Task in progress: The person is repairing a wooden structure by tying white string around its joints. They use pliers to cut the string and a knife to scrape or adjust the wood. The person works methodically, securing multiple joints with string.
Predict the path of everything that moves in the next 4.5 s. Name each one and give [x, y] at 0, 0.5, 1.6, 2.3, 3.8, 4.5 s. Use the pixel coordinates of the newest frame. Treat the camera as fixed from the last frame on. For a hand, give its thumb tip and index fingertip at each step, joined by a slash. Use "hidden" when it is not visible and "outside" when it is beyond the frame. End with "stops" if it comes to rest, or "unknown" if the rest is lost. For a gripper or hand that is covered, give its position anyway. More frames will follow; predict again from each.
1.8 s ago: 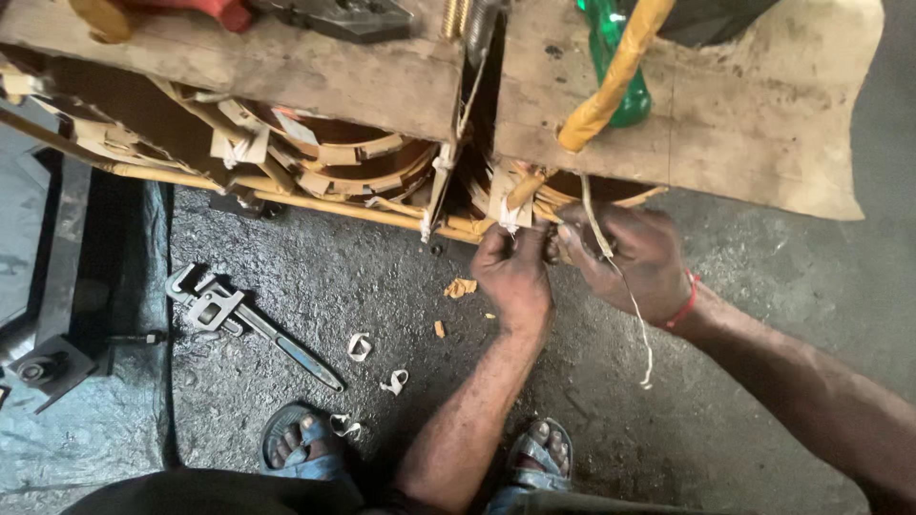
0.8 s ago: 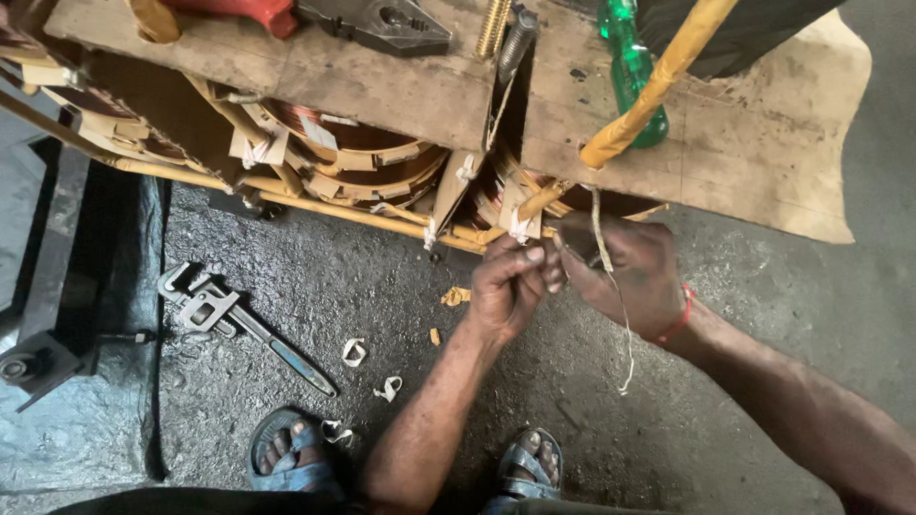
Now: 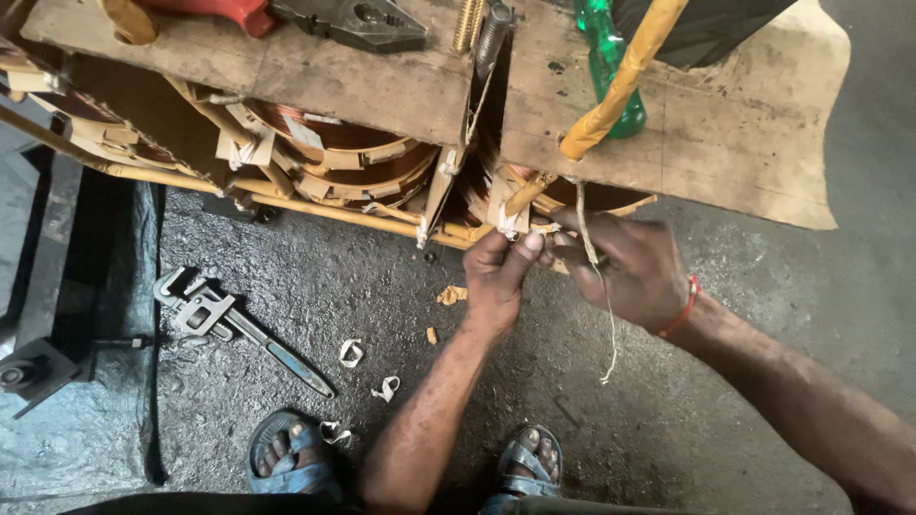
knife with gray handle: hidden hidden [566, 345] hidden [677, 212] [632, 155]
short white string end: [545, 229] hidden [544, 226] [542, 234] hidden [519, 236]
left hand: [534, 241]/[538, 240] [530, 228]/[528, 231] [525, 241]/[532, 239] [532, 249]/[534, 242] [524, 257]/[533, 266] [497, 253]/[514, 244]
right hand: [571, 245]/[563, 218] [554, 241]/[555, 217] [549, 344]/[568, 341] [554, 244]/[552, 247] [694, 230]/[696, 112] [607, 222]/[610, 206]

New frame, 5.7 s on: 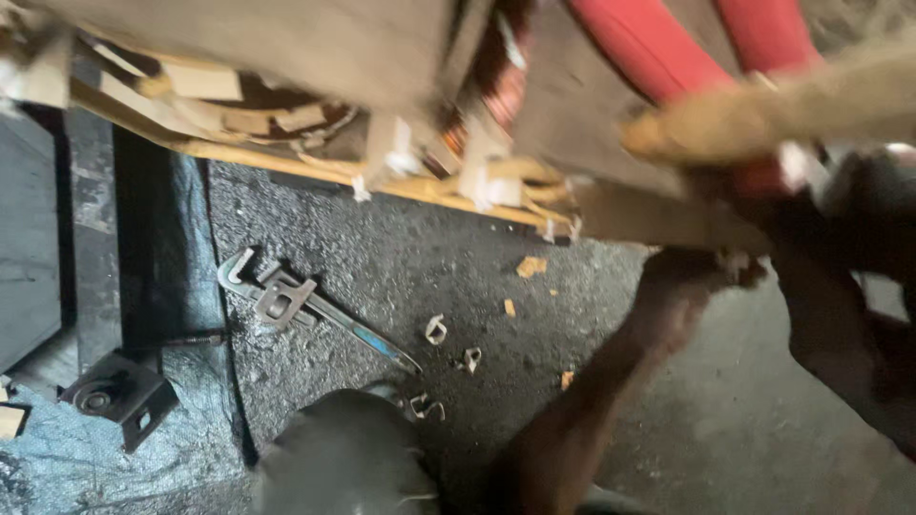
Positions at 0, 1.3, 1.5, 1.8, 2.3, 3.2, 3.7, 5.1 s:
red-handled pliers: [744, 100] hidden hidden outside [841, 494] [822, 460] [848, 454] [808, 458]
left hand: [719, 266]/[724, 253] [769, 302]/[798, 278] [769, 310]/[791, 288] [753, 317]/[797, 292] [761, 314]/[806, 287] [755, 321]/[797, 292] [746, 314]/[788, 273] [733, 300]/[778, 270]
right hand: [727, 313]/[761, 269] outside outside outside outside/[772, 514] outside/[754, 491] [792, 499]/[816, 482] outside

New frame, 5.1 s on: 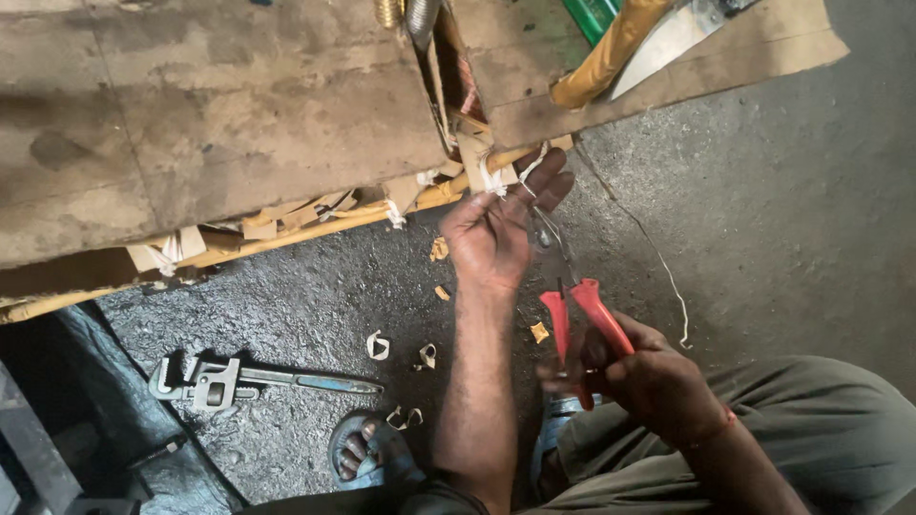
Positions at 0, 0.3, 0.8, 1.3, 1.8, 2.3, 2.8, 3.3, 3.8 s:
red-handled pliers: [570, 289] [566, 290] [569, 280] [559, 289] [560, 286] [584, 261] [550, 283] [559, 268] [558, 283]
short white string end: [527, 172] [527, 172] [526, 172] [522, 173] [522, 171] [523, 171] [519, 172] [508, 172] [526, 172]
left hand: [483, 193]/[514, 146] [480, 193]/[515, 145] [481, 195]/[516, 142] [479, 190]/[515, 141] [480, 195]/[517, 139] [475, 191]/[516, 137] [473, 192]/[513, 142] [457, 199]/[475, 154] [479, 195]/[507, 150]
right hand: [611, 368]/[592, 352] [630, 364]/[566, 323] [579, 349]/[585, 341] [618, 361]/[570, 345] [627, 365]/[559, 331] [610, 330]/[610, 331] [612, 369]/[569, 336] [588, 339]/[595, 336] [615, 358]/[592, 354]

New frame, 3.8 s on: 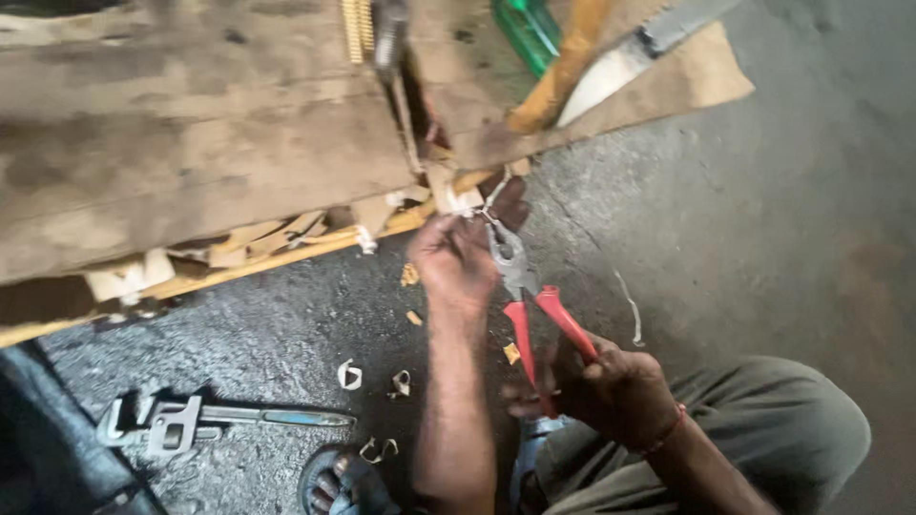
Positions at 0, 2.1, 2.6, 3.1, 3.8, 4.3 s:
red-handled pliers: [530, 298] [474, 290] [536, 311] [538, 309] [547, 302] [538, 311]
short white string end: [492, 196] hidden hidden [502, 213] stops
right hand: [587, 365]/[566, 363] [522, 364]/[494, 342] [605, 355]/[533, 339] [607, 372]/[592, 383] [565, 362]/[566, 341] [569, 376]/[549, 362]

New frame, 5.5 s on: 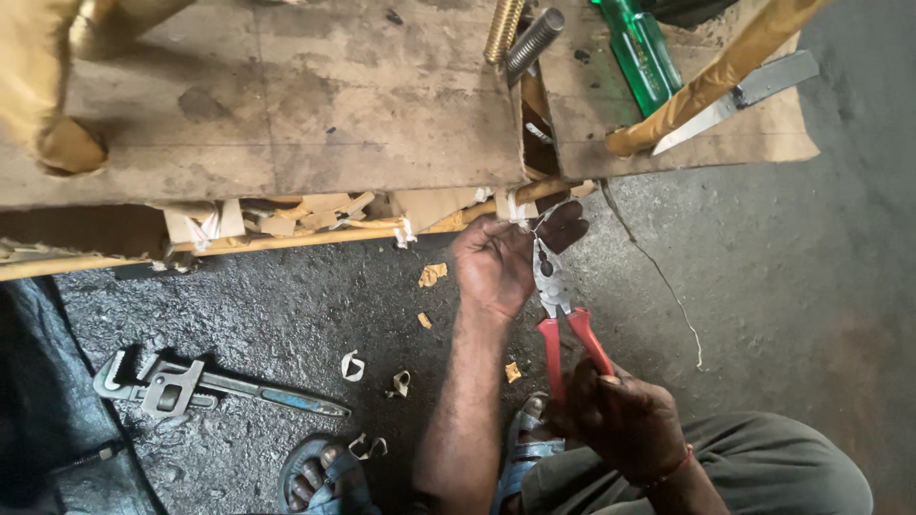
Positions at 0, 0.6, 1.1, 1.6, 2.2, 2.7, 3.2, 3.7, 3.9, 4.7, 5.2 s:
red-handled pliers: [563, 318] [569, 317] [576, 305] [581, 306] [580, 308] [556, 299] [565, 307] [566, 305] [574, 304] [569, 291] [569, 305]
short white string end: [542, 217] [539, 216] [534, 215] [559, 224] [551, 224] [543, 216] [551, 227] [560, 222] [566, 221] [555, 224] [565, 220]
left hand: [498, 220]/[497, 224] [495, 214]/[541, 183] [492, 220]/[519, 207] [525, 227]/[554, 199] [502, 227]/[510, 207] [507, 226]/[525, 204] [521, 235]/[538, 208] [533, 231]/[549, 232] [535, 232]/[552, 231] [537, 235]/[554, 237] [534, 231]/[551, 230]
right hand: [563, 394]/[585, 367] [608, 387]/[583, 373] [647, 359]/[612, 350] [637, 346]/[623, 356] [627, 336]/[623, 352] [593, 356]/[577, 354] [612, 352]/[590, 353] [615, 334]/[615, 345] [620, 330]/[620, 341] [597, 325]/[594, 316] [614, 343]/[609, 347]

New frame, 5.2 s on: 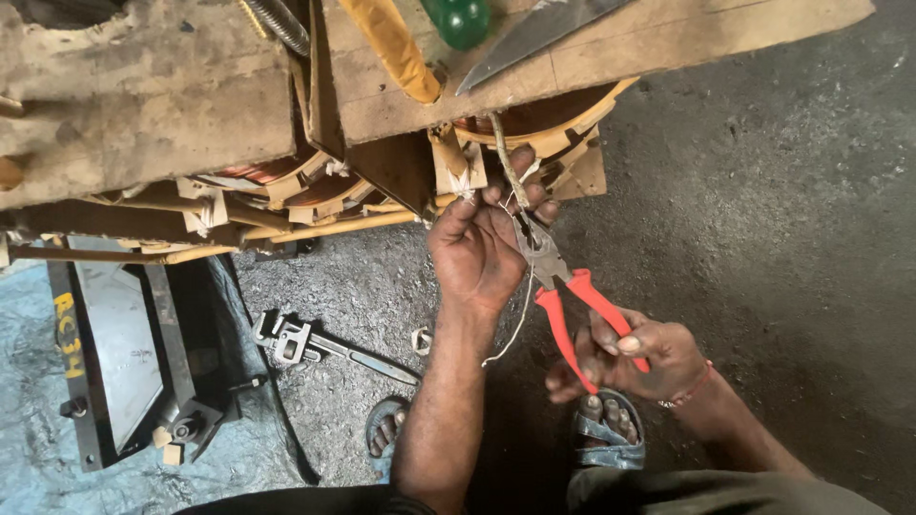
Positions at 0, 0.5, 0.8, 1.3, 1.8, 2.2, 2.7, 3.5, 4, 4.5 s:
red-handled pliers: [561, 286] [559, 290] [555, 287] [575, 271] [562, 300] [554, 288] [560, 280] [560, 295] [554, 293] [569, 302]
right hand: [629, 342]/[618, 346] [636, 338]/[623, 352] [628, 338]/[614, 351] [604, 343]/[610, 334] [646, 354]/[631, 366] [637, 342]/[626, 357] [597, 346]/[599, 342] [647, 348]/[643, 363] [615, 350]/[620, 366] [588, 372]/[587, 362]

